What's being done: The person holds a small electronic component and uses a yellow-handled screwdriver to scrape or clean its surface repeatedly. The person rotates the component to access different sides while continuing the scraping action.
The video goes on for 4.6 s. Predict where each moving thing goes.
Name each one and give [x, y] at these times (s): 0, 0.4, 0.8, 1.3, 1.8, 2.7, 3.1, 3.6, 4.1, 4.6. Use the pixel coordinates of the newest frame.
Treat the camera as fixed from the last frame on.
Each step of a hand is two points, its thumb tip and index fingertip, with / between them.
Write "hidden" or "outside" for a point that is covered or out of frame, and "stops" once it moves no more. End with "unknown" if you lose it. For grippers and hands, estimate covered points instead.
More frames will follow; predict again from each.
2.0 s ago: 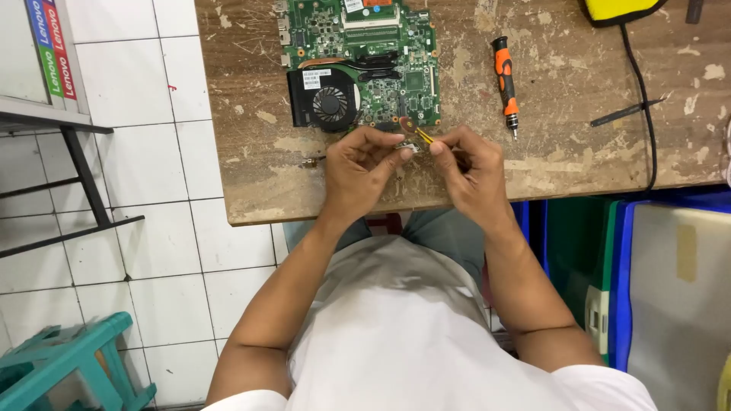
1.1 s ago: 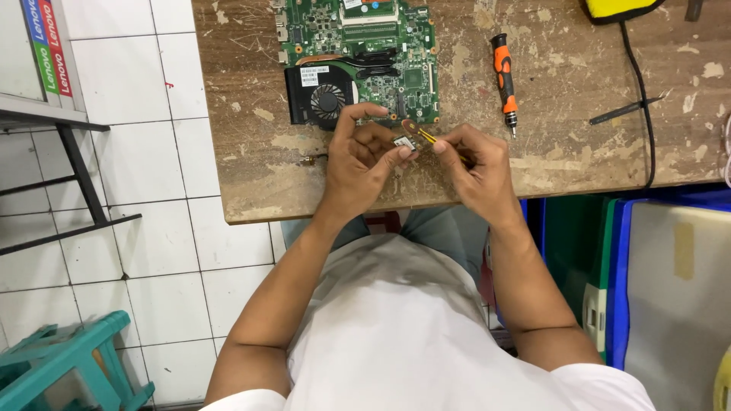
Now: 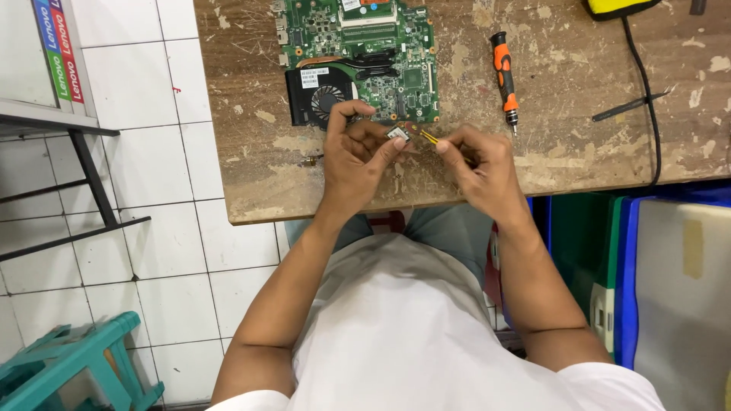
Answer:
small circuit card with white label: [399, 135] [405, 141] [392, 129] [390, 127] [390, 125] [391, 129] [388, 127] stops
left hand: [402, 140]/[371, 111] [408, 145]/[379, 117] [400, 135]/[393, 107] [398, 132]/[394, 116] [398, 131]/[394, 115] [399, 135]/[392, 116] [396, 131]/[383, 113] [392, 133]/[384, 116] [383, 132]/[382, 104] [385, 130]/[366, 102]
right hand: [438, 142]/[439, 154] [444, 147]/[444, 161] [442, 134]/[445, 148] [432, 139]/[439, 143] [443, 129]/[448, 137] [433, 136]/[436, 141] [433, 140]/[436, 144] [438, 135]/[437, 139] [433, 139]/[434, 143] [422, 136]/[426, 141]

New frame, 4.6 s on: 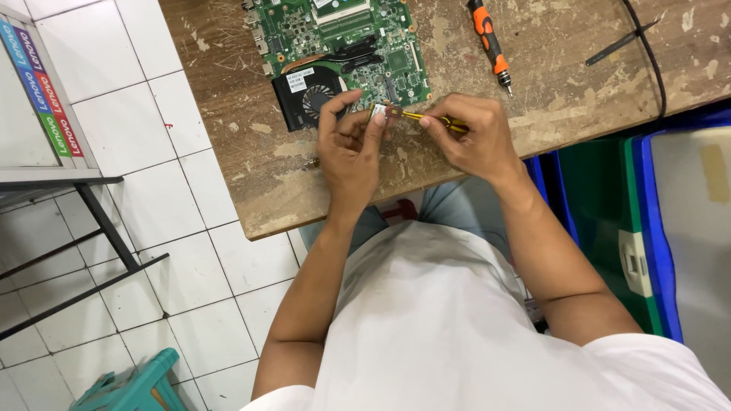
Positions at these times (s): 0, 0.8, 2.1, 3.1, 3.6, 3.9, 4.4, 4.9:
small circuit card with white label: [379, 112] [382, 114] [388, 119] [391, 120] [398, 122] [402, 127] [389, 122] [389, 120]
left hand: [381, 117]/[358, 93] [382, 118]/[357, 97] [385, 122]/[365, 94] [394, 124]/[364, 103] [396, 127]/[367, 106] [401, 128]/[372, 111] [391, 123]/[361, 110] [387, 122]/[361, 114]
right hand: [419, 115]/[424, 120] [428, 111]/[430, 115] [425, 123]/[435, 132] [430, 125]/[441, 137] [432, 114]/[441, 129] [429, 103]/[437, 117] [426, 112]/[433, 123] [426, 118]/[433, 128]

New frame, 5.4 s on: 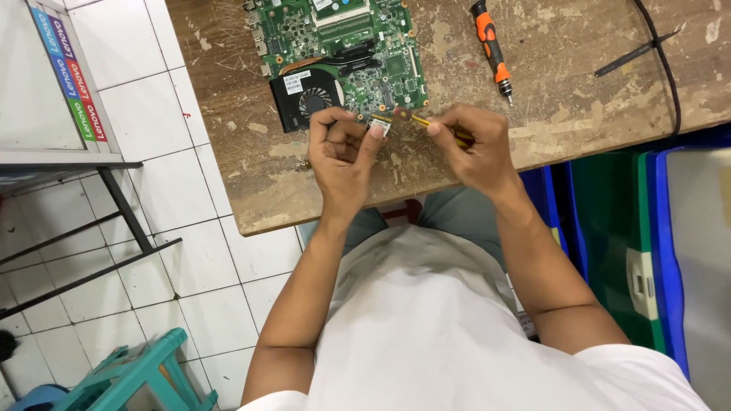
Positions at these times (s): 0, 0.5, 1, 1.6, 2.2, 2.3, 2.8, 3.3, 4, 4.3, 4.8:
small circuit card with white label: [380, 124] [380, 121] [380, 117] [378, 116] [385, 125] [394, 127] [366, 116] [395, 130] [373, 118] [375, 115] [385, 112]
left hand: [375, 128]/[350, 119] [377, 126]/[361, 111] [384, 127]/[375, 121] [385, 123]/[365, 108] [395, 127]/[385, 107] [399, 134]/[388, 113] [369, 123]/[359, 103] [406, 136]/[394, 111] [380, 124]/[359, 105] [386, 123]/[377, 102] [385, 126]/[383, 106]

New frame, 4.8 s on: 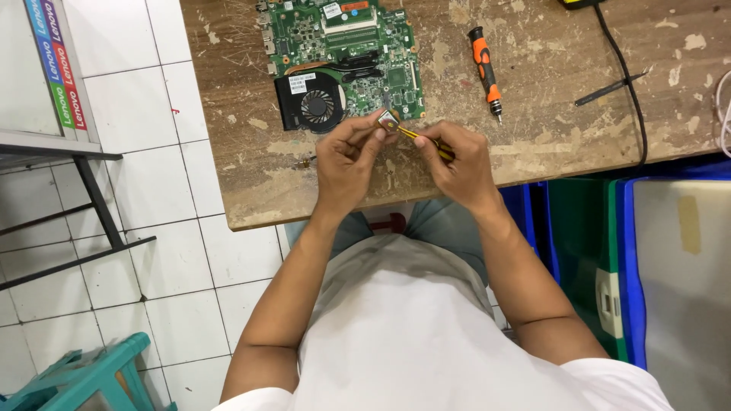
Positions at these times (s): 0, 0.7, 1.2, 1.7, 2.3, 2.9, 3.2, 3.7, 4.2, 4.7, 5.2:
small circuit card with white label: [387, 119] [376, 120] [372, 120] [372, 120] [370, 119] [369, 119] [371, 118] [369, 120] [373, 118] [376, 124] [370, 131]
yellow and black handled cleaning tool: [416, 137] [406, 127] [409, 127] [417, 126] [414, 124] [419, 123] [418, 119] [399, 138] [413, 113] [404, 131] [406, 144]
left hand: [386, 132]/[385, 113] [373, 129]/[371, 113] [369, 129]/[367, 113] [368, 129]/[368, 111] [366, 127]/[364, 106] [364, 129]/[361, 106] [366, 129]/[362, 106] [368, 127]/[366, 104] [369, 128]/[365, 105] [376, 134]/[372, 115] [374, 138]/[361, 115]
right hand: [416, 137]/[417, 140] [410, 127]/[411, 146] [412, 132]/[415, 144] [423, 131]/[420, 145] [419, 129]/[417, 139] [425, 127]/[421, 138] [423, 125]/[422, 135] [401, 142]/[404, 147] [417, 116]/[416, 128] [405, 130]/[408, 141] [407, 143]/[412, 148]

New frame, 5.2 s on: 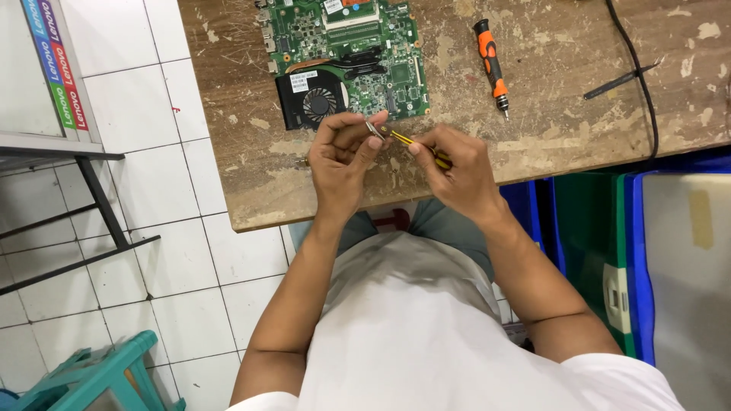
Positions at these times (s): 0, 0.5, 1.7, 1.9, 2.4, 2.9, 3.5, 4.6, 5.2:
small circuit card with white label: [373, 130] [368, 137] [360, 140] [358, 142] [358, 141] [362, 143] [358, 144] [355, 143] [354, 137]
yellow and black handled cleaning tool: [410, 143] [401, 141] [380, 135] [372, 146] [369, 153] [371, 154] [368, 159] [372, 149] [373, 151]
left hand: [377, 137]/[363, 114] [368, 144]/[366, 113] [355, 147]/[358, 119] [353, 151]/[356, 123] [349, 153]/[354, 126] [359, 153]/[357, 125] [351, 154]/[354, 127] [350, 153]/[346, 123] [349, 149]/[346, 123]
right hand: [411, 141]/[416, 147] [407, 145]/[406, 149] [396, 146]/[393, 159] [388, 157]/[389, 173] [385, 165]/[386, 179] [390, 163]/[387, 178] [387, 169]/[386, 183] [390, 158]/[388, 171] [392, 164]/[391, 177]

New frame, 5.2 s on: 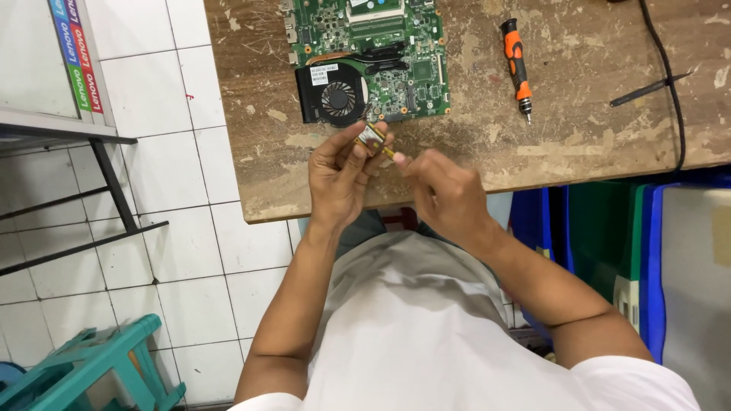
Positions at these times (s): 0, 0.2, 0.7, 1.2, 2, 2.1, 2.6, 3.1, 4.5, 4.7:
yellow and black handled cleaning tool: [389, 152] [397, 143] [400, 135] [394, 140] [393, 145] [396, 143] [396, 142] [386, 155] [389, 135] [388, 132]
right hand: [408, 166]/[407, 179] [413, 158]/[412, 172] [416, 151]/[410, 159] [411, 156]/[406, 164] [410, 159]/[407, 174] [413, 157]/[410, 170] [413, 157]/[413, 172] [406, 165]/[404, 180] [407, 154]/[401, 158] [406, 151]/[398, 156]

